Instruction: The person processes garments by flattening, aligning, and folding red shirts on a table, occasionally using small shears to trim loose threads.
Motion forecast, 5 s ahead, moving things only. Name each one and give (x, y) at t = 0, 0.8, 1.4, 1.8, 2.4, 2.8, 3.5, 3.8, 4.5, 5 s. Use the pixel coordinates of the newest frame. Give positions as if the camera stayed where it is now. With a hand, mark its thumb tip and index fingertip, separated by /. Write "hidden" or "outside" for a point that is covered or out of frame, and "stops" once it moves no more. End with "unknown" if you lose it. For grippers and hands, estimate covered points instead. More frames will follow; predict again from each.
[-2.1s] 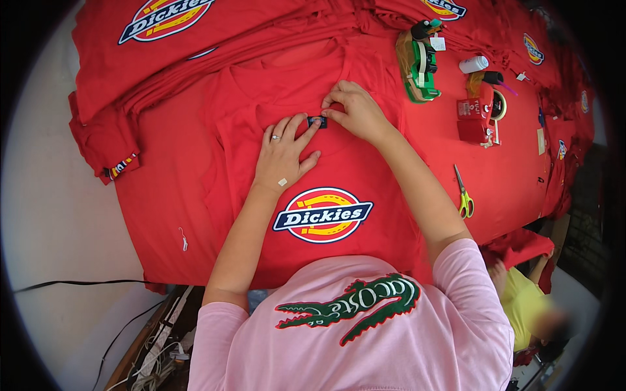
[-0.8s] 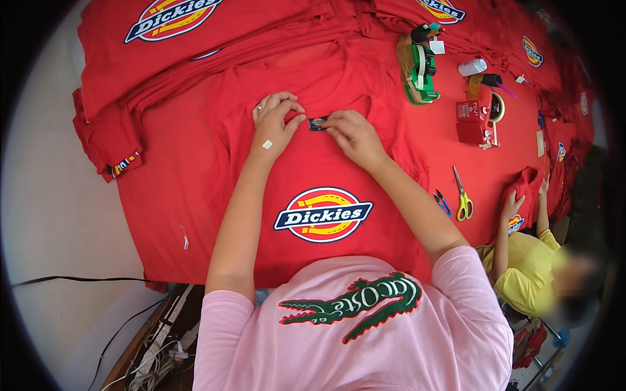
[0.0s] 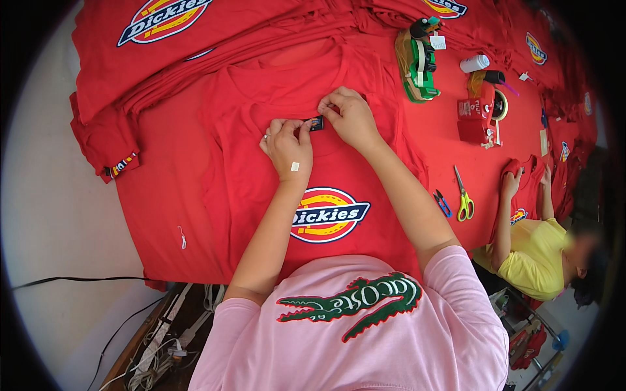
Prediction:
left hand: (308, 124)/(300, 126) (299, 131)/(298, 113) (309, 109)/(288, 84) (302, 112)/(284, 86) (247, 245)/(228, 231) (237, 216)/(225, 197) (229, 229)/(221, 208) (230, 190)/(221, 185) (304, 122)/(306, 125) (307, 125)/(306, 129)
right hand: (321, 110)/(324, 107) (338, 128)/(336, 119) (315, 126)/(318, 135) (327, 134)/(331, 131) (387, 218)/(398, 198) (402, 204)/(409, 202) (407, 202)/(411, 204) (411, 190)/(418, 183) (310, 113)/(315, 107) (308, 113)/(311, 108)

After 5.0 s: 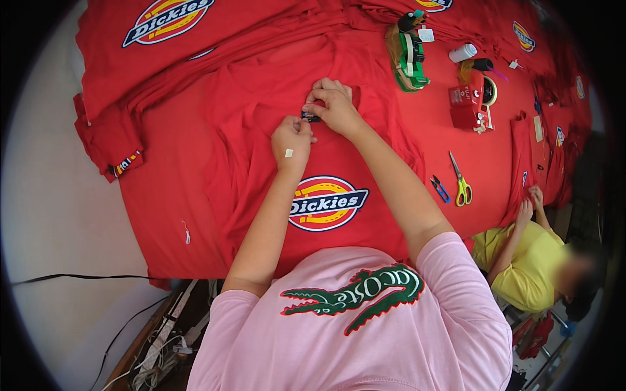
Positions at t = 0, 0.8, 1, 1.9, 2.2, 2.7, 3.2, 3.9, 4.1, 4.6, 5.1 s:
red Dickies sleeveless shirt: (321, 195) (319, 196) (319, 196) (320, 186) (324, 200) outside (363, 364) (353, 167) (325, 196) (322, 204) (325, 206)
left hand: (307, 118)/(306, 122) (292, 166)/(290, 150) (243, 199)/(231, 190) (235, 224)/(228, 209) (227, 226)/(229, 216) unknown
right hand: (308, 107)/(311, 103) (362, 115)/(364, 103) (402, 158)/(409, 151) (410, 199)/(419, 190) (424, 211)/(431, 207) (578, 270)/(583, 268) (500, 320)/(503, 314) (529, 185)/(533, 154) (435, 214)/(440, 196) (416, 165)/(415, 160) (384, 129)/(379, 130)

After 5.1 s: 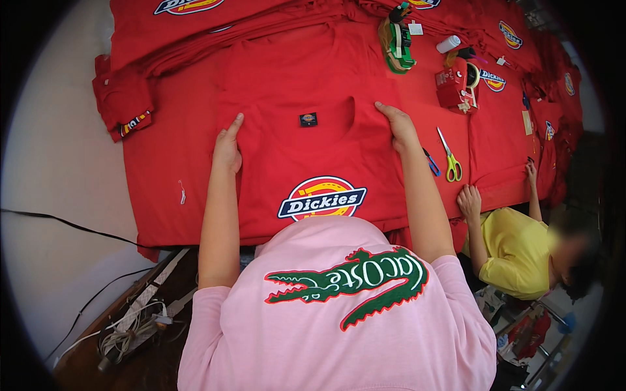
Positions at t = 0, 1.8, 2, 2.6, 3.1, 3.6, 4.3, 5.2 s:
left hand: (243, 115)/(248, 114) (306, 216)/(305, 188) (281, 205)/(265, 179) (261, 124)/(248, 101) (278, 154)/(259, 130) (250, 213)/(228, 200) (303, 235)/(299, 211) (231, 218)/(227, 217)
right hand: (374, 103)/(369, 106) (348, 183)/(349, 158) (344, 190)/(354, 159) (359, 112)/(361, 91) (354, 147)/(363, 122) (394, 188)/(409, 169) (397, 208)/(395, 196) (408, 190)/(413, 194)

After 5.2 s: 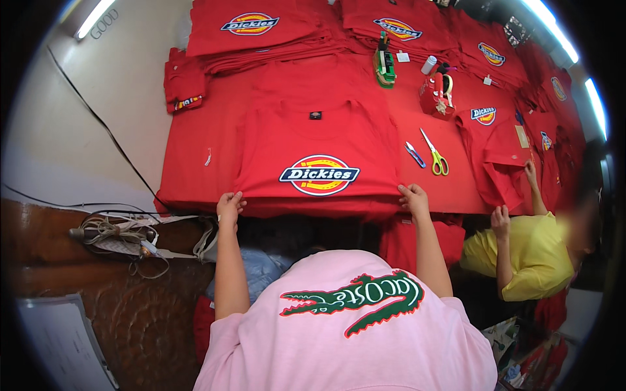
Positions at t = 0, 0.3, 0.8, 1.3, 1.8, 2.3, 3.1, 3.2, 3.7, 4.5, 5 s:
red Dickies sleeveless shirt: (318, 156) (318, 158) (314, 140) (258, 9) (255, 22) (252, 33) (253, 22) (253, 26) outside (253, 25) (253, 25)
left hand: (239, 192)/(237, 194) (242, 194)/(243, 198) (177, 168)/(184, 155) (144, 40)/(152, 35) (187, 62)/(186, 67) (196, 68)/(198, 72) (145, 29)/(155, 28) (148, 20)/(158, 19) (152, 19)/(158, 21) (227, 155)/(229, 154) (243, 186)/(237, 189)
right hand: (398, 186)/(403, 190) (391, 196)/(394, 191) (456, 129)/(451, 121) outside (329, 24)/(327, 24) (316, 36)/(316, 38) outside outside outside (384, 129)/(384, 125) (379, 178)/(385, 178)

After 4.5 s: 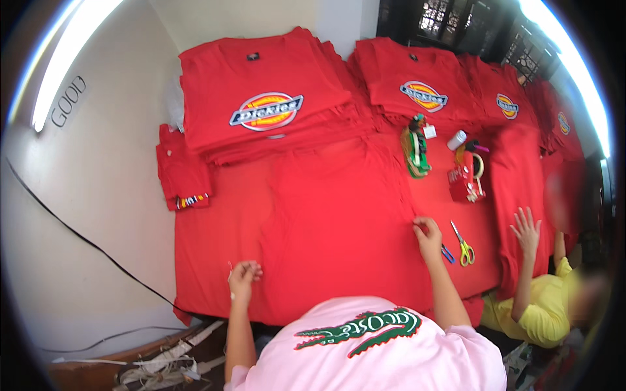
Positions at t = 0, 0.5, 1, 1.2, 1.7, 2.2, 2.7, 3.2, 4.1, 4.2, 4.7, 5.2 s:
red sleeveless shirt, inside out: (340, 230) (340, 230) (338, 240) (347, 265) (347, 273) (348, 277) (353, 275) (354, 272) (353, 284) (355, 295) (361, 298) (361, 298)
left hand: (252, 264)/(253, 261) (273, 294)/(265, 296) (267, 306)/(259, 308) (265, 340)/(260, 342) (346, 319)/(341, 301) (282, 277)/(272, 262) (291, 223)/(283, 217) (276, 200)/(297, 201) (290, 312)/(290, 303) (294, 327)/(291, 316) (338, 291)/(326, 272) (337, 283)/(325, 264)
right hand: (416, 226)/(417, 222) (410, 275)/(416, 273) (415, 276)/(417, 277) (433, 314)/(433, 316) (388, 300)/(388, 283) (415, 265)/(413, 253) (409, 214)/(411, 212) (415, 201)/(419, 206) (422, 293)/(419, 287) (421, 308)/(417, 303) (412, 385)/(389, 370) (417, 374)/(402, 364)

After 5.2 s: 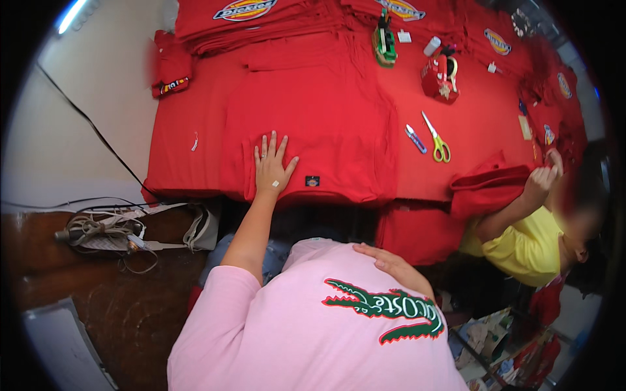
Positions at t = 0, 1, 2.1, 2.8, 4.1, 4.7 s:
red sleeveless shirt, inside out: (313, 168) (313, 168) (313, 168) (304, 168) (305, 149) (306, 174)
left hand: (296, 158)/(285, 136) (285, 156)/(276, 136) (265, 168)/(254, 152) (177, 164)/(204, 150) (227, 107)/(224, 110) (262, 149)/(250, 121)

